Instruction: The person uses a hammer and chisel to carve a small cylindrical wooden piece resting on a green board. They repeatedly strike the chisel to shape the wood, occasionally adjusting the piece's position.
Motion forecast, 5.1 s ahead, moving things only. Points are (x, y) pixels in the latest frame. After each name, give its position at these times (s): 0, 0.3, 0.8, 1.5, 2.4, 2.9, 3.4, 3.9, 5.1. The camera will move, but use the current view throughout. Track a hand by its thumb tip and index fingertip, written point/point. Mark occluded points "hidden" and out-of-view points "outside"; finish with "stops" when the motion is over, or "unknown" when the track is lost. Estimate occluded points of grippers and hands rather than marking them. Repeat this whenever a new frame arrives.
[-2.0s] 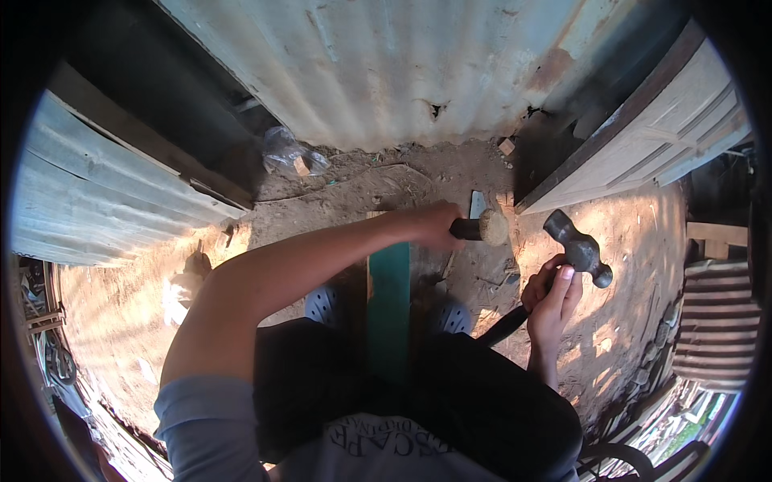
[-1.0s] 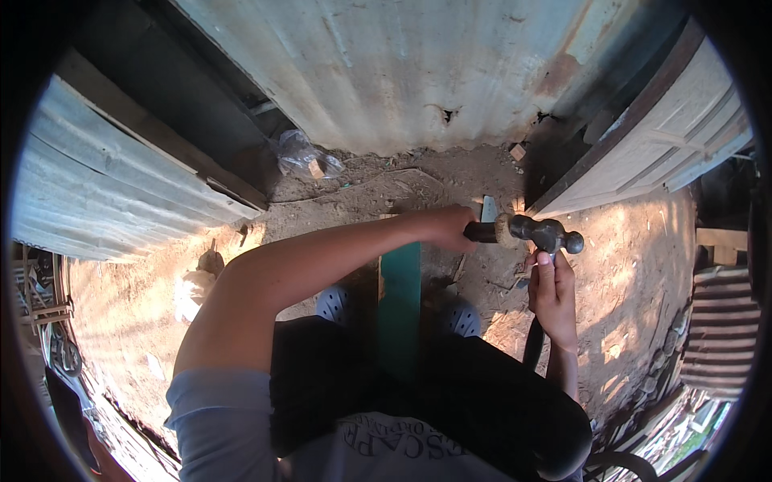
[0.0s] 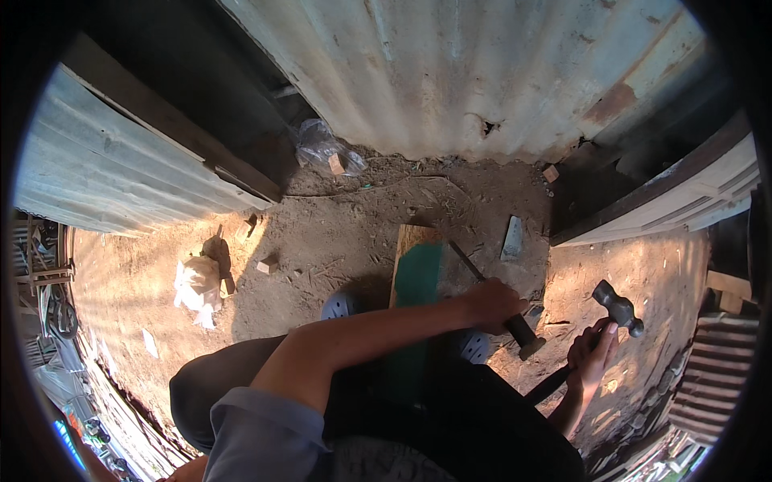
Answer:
ball-peen hammer with black handle: (594, 340) (589, 342) (581, 343) (583, 338) (561, 335) (571, 337) (568, 337) (576, 341) (560, 320)
chisel with wooden handle: (498, 302) (490, 297) (492, 293) (503, 280) (496, 278) (494, 280) (486, 271) (490, 277) (490, 262)
left hand: (502, 326)/(514, 311) (495, 322)/(506, 302) (499, 316)/(511, 295) (512, 295)/(517, 274) (503, 295)/(511, 274) (500, 296)/(506, 275) (497, 285)/(506, 263) (493, 294)/(505, 268) (503, 270)/(504, 257)
right hand: (615, 324)/(597, 327) (610, 327)/(591, 332) (601, 327)/(584, 335) (606, 319)/(586, 328) (573, 317)/(558, 330) (587, 319)/(569, 333) (580, 315)/(569, 323) (588, 323)/(574, 323) (585, 305)/(568, 310)

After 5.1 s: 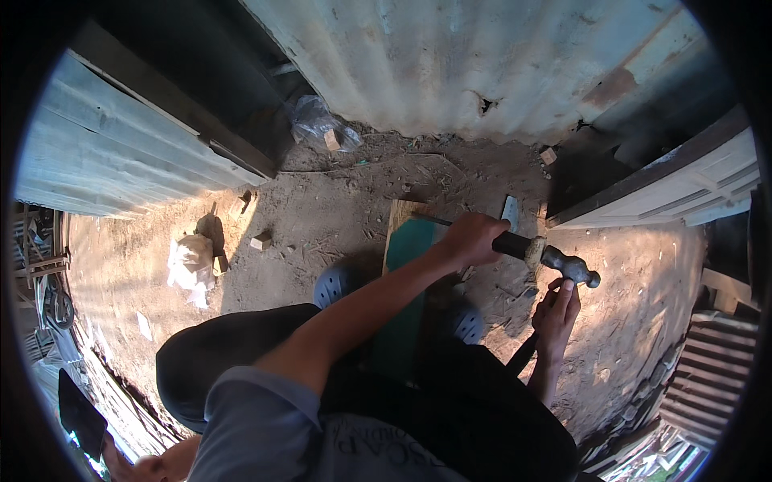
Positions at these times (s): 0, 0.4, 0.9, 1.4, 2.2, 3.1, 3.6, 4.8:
ball-peen hammer with black handle: (555, 299) (562, 306) (550, 303) (563, 316) (545, 311) (545, 310) (563, 299) (538, 350)
chisel with wooden handle: (484, 239) (481, 242) (479, 242) (470, 245) (396, 138) (473, 178) (481, 161) (446, 285)
left hand: (497, 247)/(498, 234) (492, 254)/(497, 236) (492, 262)/(498, 242) (482, 270)/(486, 251) (417, 137)/(410, 142) (495, 167)/(486, 177) (494, 174)/(491, 166) (440, 305)/(456, 297)
right hand: (580, 285)/(564, 290) (580, 288)/(563, 293) (561, 285)/(550, 295) (583, 300)/(563, 303) (557, 292)/(544, 303) (557, 288)/(545, 301) (569, 278)/(561, 290) (503, 374)/(510, 349)

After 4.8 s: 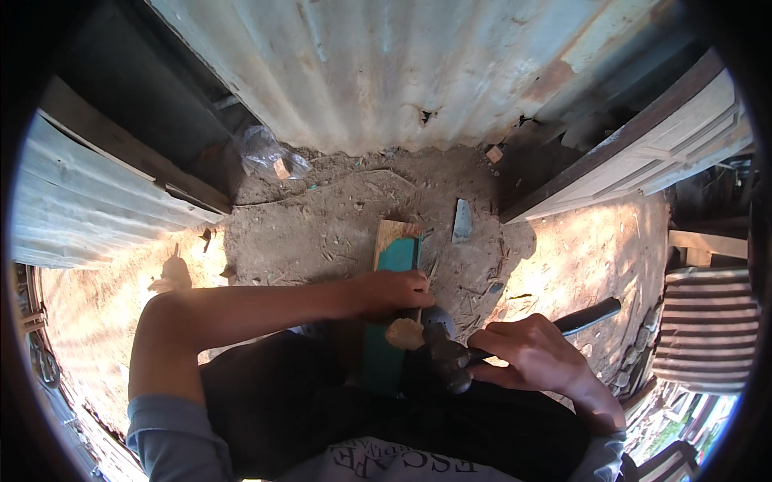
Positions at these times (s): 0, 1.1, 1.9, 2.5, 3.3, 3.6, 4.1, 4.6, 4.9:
ball-peen hammer with black handle: (507, 343) (487, 372) (477, 372) (466, 378) (459, 371) (458, 376) (471, 375) (465, 377) (467, 380)
chisel with wooden handle: (409, 295) (401, 308) (394, 310) (393, 311) (399, 300) (405, 315) (408, 306) (404, 313) (402, 312)
left hand: (406, 316)/(421, 305) (402, 320)/(413, 316) (394, 323)/(404, 318) (390, 323)/(398, 320) (398, 314)/(402, 310) (402, 330)/(410, 325) (405, 321)/(414, 315) (400, 328)/(409, 322) (399, 326)/(406, 321)
right hand: (478, 371)/(479, 347) (444, 412)/(458, 393) (423, 418)/(439, 404) (424, 415)/(434, 408) (424, 411)/(434, 402) (419, 414)/(433, 406) (423, 408)/(435, 402) (427, 417)/(441, 410) (421, 415)/(431, 410)

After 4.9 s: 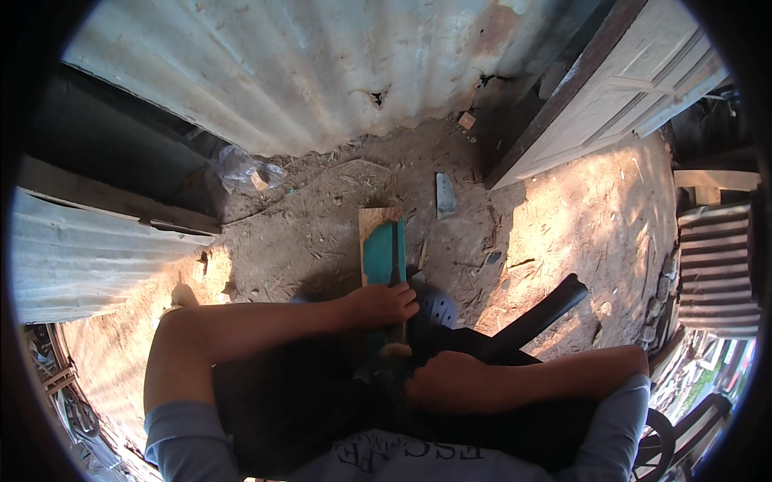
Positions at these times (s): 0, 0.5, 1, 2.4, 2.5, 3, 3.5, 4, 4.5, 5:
right hand: (419, 403)/(430, 397) (419, 401)/(431, 392) (416, 392)/(432, 378) (417, 401)/(435, 392) (414, 399)/(432, 390) (412, 407)/(435, 391) (412, 402)/(433, 390) (415, 408)/(428, 396) (415, 397)/(429, 386) (417, 406)/(437, 389)

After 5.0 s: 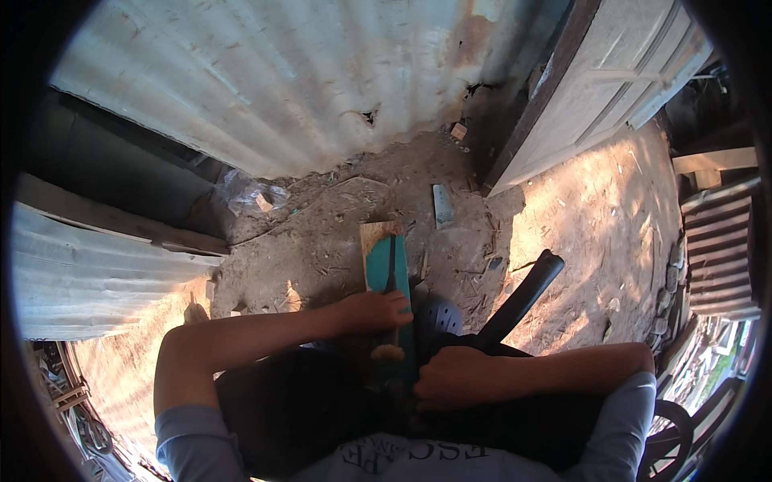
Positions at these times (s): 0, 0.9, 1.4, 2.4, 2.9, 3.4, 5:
chisel with wooden handle: (390, 305) (377, 291) (387, 305) (395, 306) stops
left hand: (391, 324)/(399, 319) (381, 308)/(384, 304) (390, 325)/(397, 319) stops
right hand: (423, 410)/(441, 393) (422, 393)/(438, 383) (418, 418)/(443, 399) (428, 416)/(445, 403) (435, 401)/(449, 389) (427, 422)/(445, 402) (429, 400)/(448, 391)

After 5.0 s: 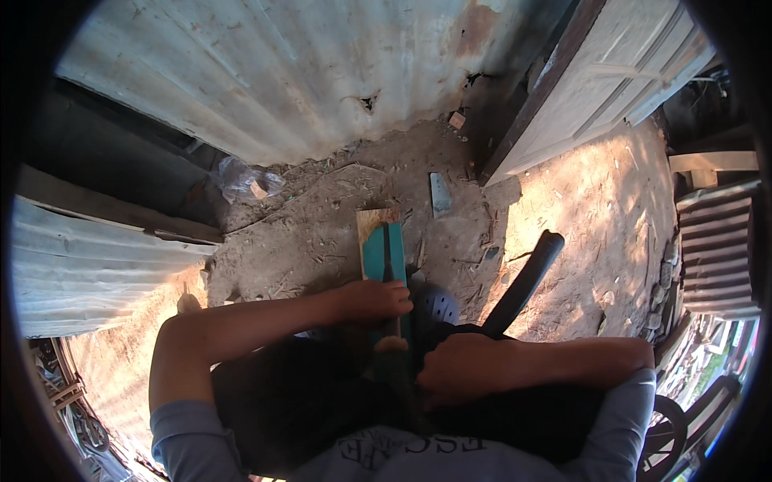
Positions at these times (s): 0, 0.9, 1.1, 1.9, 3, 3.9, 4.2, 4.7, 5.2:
chisel with wooden handle: (390, 294) (377, 283) (380, 295) (381, 290) (387, 294) (391, 287) (388, 291) stops
left hand: (389, 314)/(395, 308) (377, 301)/(383, 296) (382, 312)/(387, 308) (381, 309)/(388, 304) (387, 314)/(394, 308) (389, 310)/(400, 303) (388, 312)/(396, 306) (383, 315)/(394, 307) (382, 317)/(393, 310)

